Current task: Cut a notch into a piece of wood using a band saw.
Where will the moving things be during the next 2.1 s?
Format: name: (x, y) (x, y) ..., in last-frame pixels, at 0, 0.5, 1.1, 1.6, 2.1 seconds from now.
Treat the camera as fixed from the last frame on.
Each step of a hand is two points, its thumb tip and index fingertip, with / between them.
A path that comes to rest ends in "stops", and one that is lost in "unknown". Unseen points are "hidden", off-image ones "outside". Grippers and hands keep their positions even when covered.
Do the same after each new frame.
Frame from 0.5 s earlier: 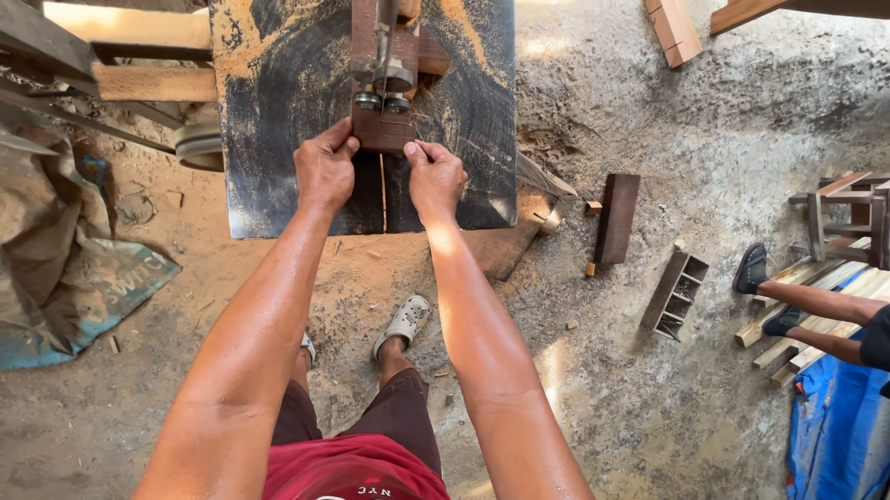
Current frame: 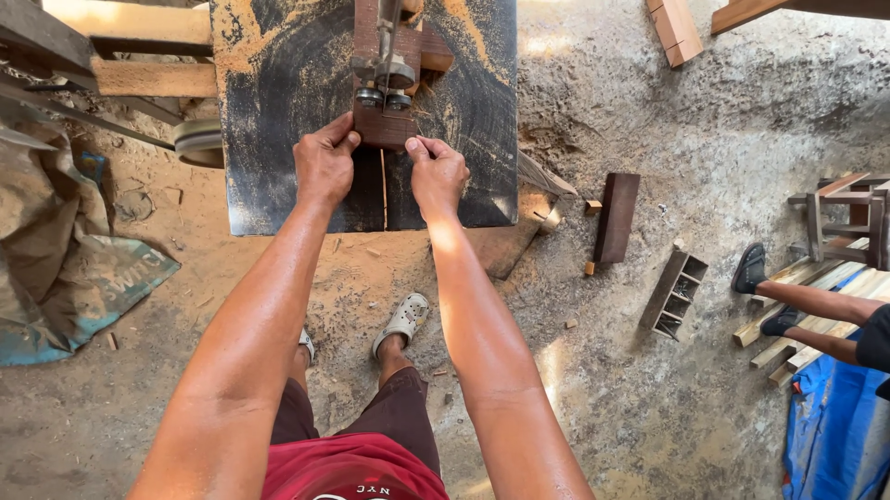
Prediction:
dark brown notched wooden plank: (377, 76) (374, 77) (368, 74) (358, 67) (329, 62)
small wooden offcut block: hidden hidden hidden (417, 91) (464, 77)
left hand: (356, 132)/(353, 112) (357, 132)/(353, 110) (357, 130)/(350, 109) (351, 134)/(344, 111) (341, 152)/(332, 135)
right hand: (411, 140)/(417, 139) (411, 136)/(418, 133) (411, 130)/(418, 127) (446, 98)/(447, 115) (394, 145)/(401, 138)

